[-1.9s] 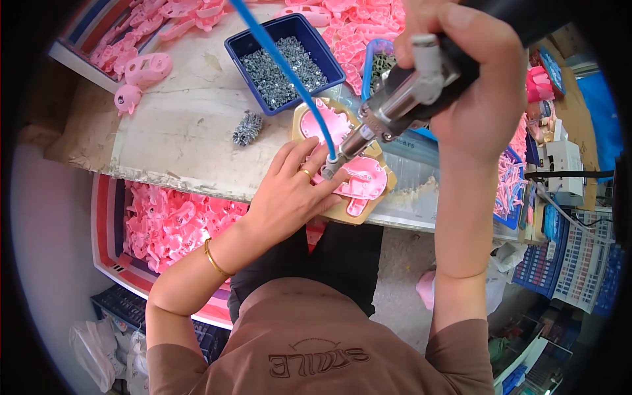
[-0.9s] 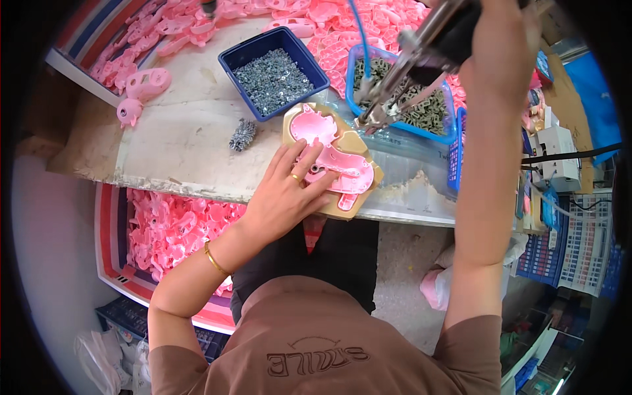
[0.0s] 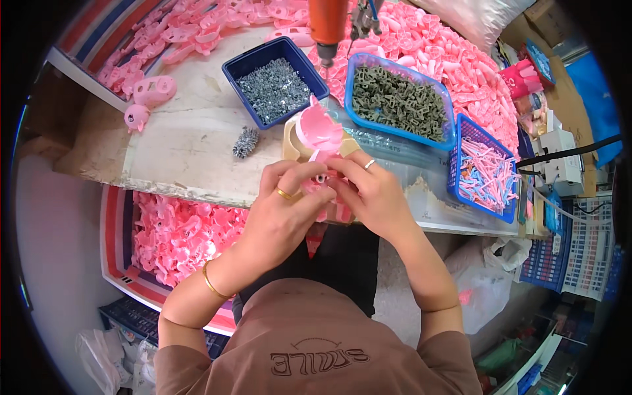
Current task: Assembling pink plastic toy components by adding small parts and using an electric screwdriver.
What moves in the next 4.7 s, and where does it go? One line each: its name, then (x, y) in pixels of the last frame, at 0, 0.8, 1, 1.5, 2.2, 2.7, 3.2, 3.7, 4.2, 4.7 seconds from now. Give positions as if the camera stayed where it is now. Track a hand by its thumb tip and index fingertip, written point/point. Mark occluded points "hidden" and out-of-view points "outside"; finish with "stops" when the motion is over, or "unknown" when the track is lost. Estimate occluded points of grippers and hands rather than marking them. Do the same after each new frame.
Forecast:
pink toy body shell: (322, 158) (361, 188) (366, 188) (355, 215) hidden hidden hidden hidden hidden hidden
small pink toy leg: hidden hidden hidden hidden hidden (411, 130) (322, 155) (335, 180) (350, 186) (346, 205)
small pink toy leg: hidden hidden hidden hidden hidden hidden hidden hidden (392, 110) (320, 167)
left hand: (317, 208)/(327, 196) (355, 250)/(358, 214) (349, 249)/(353, 224) (337, 261)/(347, 248) (275, 240)/(280, 216) (366, 184)/(378, 141) (317, 174)/(317, 150) (315, 207)/(330, 187) (338, 221)/(349, 202) (331, 230)/(341, 212)
right hand: (335, 185)/(329, 162) (368, 224)/(373, 200) (353, 238)/(362, 224) (349, 267)/(356, 249) (440, 101)/(435, 92) (401, 142)/(400, 138) (384, 42)/(387, 38) (396, 37)/(399, 30) (403, 109)/(395, 97) (323, 159)/(321, 147)

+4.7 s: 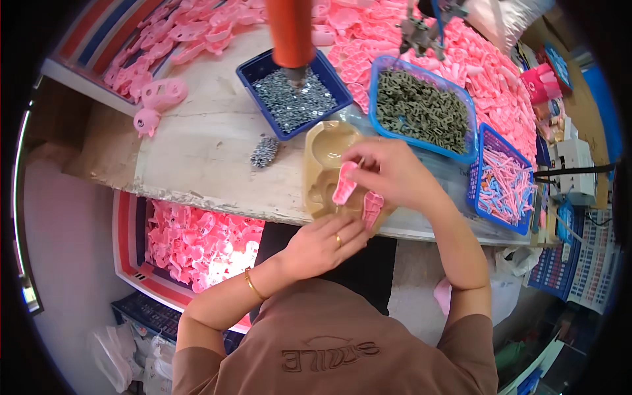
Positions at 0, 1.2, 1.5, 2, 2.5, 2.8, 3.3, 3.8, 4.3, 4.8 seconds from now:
pink toy body shell: (160, 101) (346, 159) (347, 178) (350, 181) (344, 179) stops
small pink toy leg: (346, 183) (336, 216) stops
small dark gray plastic connector: hidden hidden hidden hidden hidden hidden (421, 137) (371, 182) (373, 187) (379, 193)
thin pink elastic band: hidden hidden hidden hidden hidden hidden hidden hidden (505, 174) (403, 190)
left hand: (352, 241)/(364, 225) (307, 203)/(276, 164) (334, 219)/(318, 160) (363, 214)/(368, 169) (357, 211)/(365, 171) unknown
right hand: (349, 173)/(346, 159) (360, 204)/(354, 164) (363, 222)/(351, 199) (381, 217)/(390, 185) (390, 202)/(391, 178) (420, 121)/(420, 114) (420, 138)/(416, 140) (507, 185)/(510, 191) (508, 168)/(505, 164) (419, 189)/(422, 184)

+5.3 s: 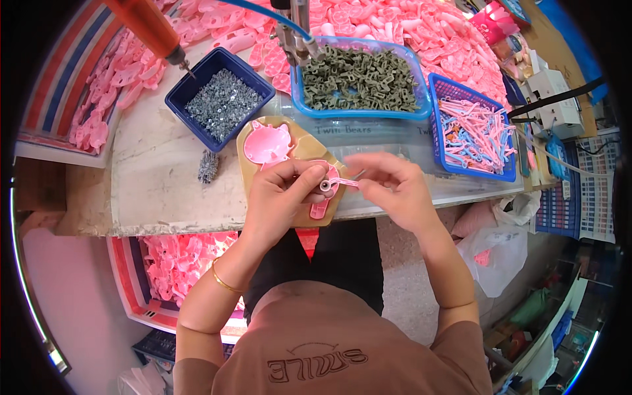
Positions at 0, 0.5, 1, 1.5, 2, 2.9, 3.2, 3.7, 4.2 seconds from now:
orange electric screwdriver: (146, 22) (146, 22) (146, 22) (146, 22) (146, 22) (146, 22) (146, 22) (168, 38) (231, 11)
pink toy body shell: (291, 170) (291, 170) (291, 170) (286, 172) (284, 166) (295, 169) (296, 168) (306, 169) (306, 169)
small dark gray plastic connector: (325, 185) (308, 192) (277, 182) (276, 184) hidden hidden hidden (276, 183) (276, 183)
thin pink elastic band: (345, 183) (319, 188) (283, 175) hidden hidden (307, 178) stops
left hand: (314, 164)/(323, 167) (307, 173)/(313, 177) (259, 172)/(261, 161) (268, 189)/(273, 171) (277, 186)/(272, 178) (278, 182)/(270, 175) (281, 183)/(273, 168) (232, 135)/(225, 129) (247, 116)/(243, 112)
right hand: (354, 184)/(350, 164) (324, 192)/(319, 177) (295, 184)/(291, 173) (296, 186)/(293, 176) (296, 183)/(294, 177) (321, 181)/(325, 177) (322, 183)/(327, 177) (112, 16)/outside (177, 43)/(194, 28)

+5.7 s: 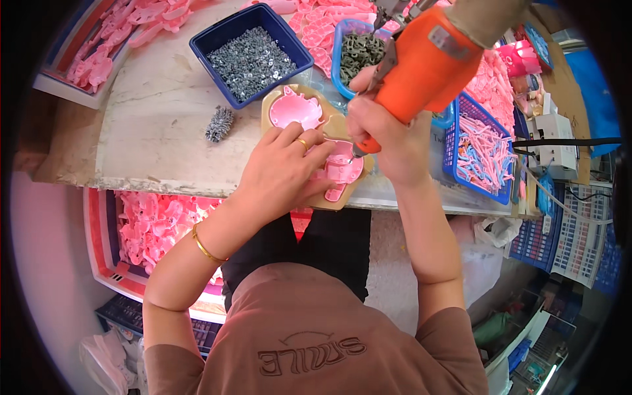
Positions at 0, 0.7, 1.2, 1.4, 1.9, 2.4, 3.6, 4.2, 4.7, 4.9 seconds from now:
black pneumatic screwdriver with blue hose: (400, 12) (400, 12) (400, 12) (400, 12) (436, 10) (418, 40) outside stops
orange electric screwdriver: (427, 69) (429, 78) (409, 31) outside stops
small pink toy leg: hidden hidden hidden hidden hidden hidden hidden (378, 143) (343, 169) (340, 169)
left hand: (325, 180)/(332, 148) (327, 179)/(319, 160) (324, 176)/(325, 150) (311, 180)/(315, 155) (316, 182)/(320, 159) (315, 184)/(315, 162) (223, 221)/(225, 183) (346, 177)/(362, 155) (327, 210)/(339, 187) (326, 209)/(336, 188)
right hand: (354, 102)/(354, 83) (352, 104)/(360, 101) (359, 66)/(355, 32) outside unknown

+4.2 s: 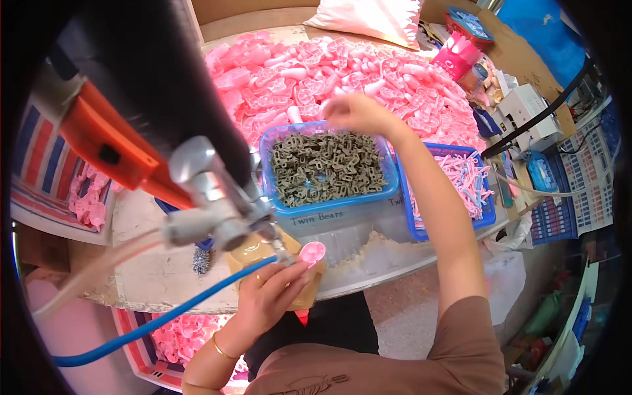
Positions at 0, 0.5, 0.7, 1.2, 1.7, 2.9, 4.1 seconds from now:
small pink toy leg: (311, 255) (303, 274) (300, 275) (301, 294) stops
small pink toy leg: hidden hidden (330, 165) (268, 287) (272, 293) stops
left hand: (305, 280)/(308, 263) (308, 304)/(309, 285) (306, 303)/(307, 287) (227, 302)/(223, 296) (161, 144)/(150, 132) (257, 296)/(224, 252) (294, 285)/(279, 249)
right hand: (336, 129)/(326, 118) (339, 85)/(352, 75) (306, 159)/(316, 145) (268, 281)/(271, 268) (283, 265)/(279, 258) (298, 280)/(278, 261) (318, 203)/(314, 187)

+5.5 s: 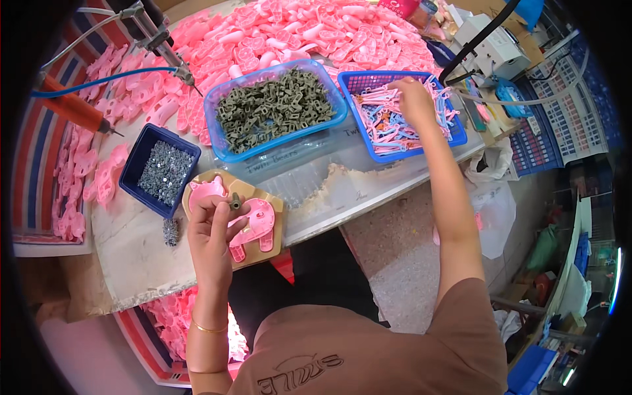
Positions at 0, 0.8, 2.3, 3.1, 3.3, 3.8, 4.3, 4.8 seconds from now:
orange electric screwdriver: (71, 107) (71, 107) (71, 107) (71, 107) (71, 107) (71, 107) (71, 107) (165, 109)
pink toy body shell: (235, 217) (235, 217) (235, 217) (232, 214) (232, 215) (236, 214) (240, 213) (247, 209)
small dark gray plastic connector: (235, 202) (262, 213) (232, 226) hidden hidden hidden hidden (241, 222)
thin pink elastic band: hidden (268, 218) (233, 219) (243, 217) (246, 217) (252, 216) stops
left hand: (218, 201)/(226, 199) (246, 205)/(255, 210) (195, 226)/(197, 219) (237, 248)/(232, 227) (240, 248)/(231, 230) unknown
right hand: (395, 93)/(389, 87) (276, 214)/(254, 199) (242, 226)/(238, 218) (242, 226)/(242, 218) (246, 227)/(240, 218) (262, 219)/(265, 210) (224, 209)/(226, 190) (68, 184)/(74, 128)

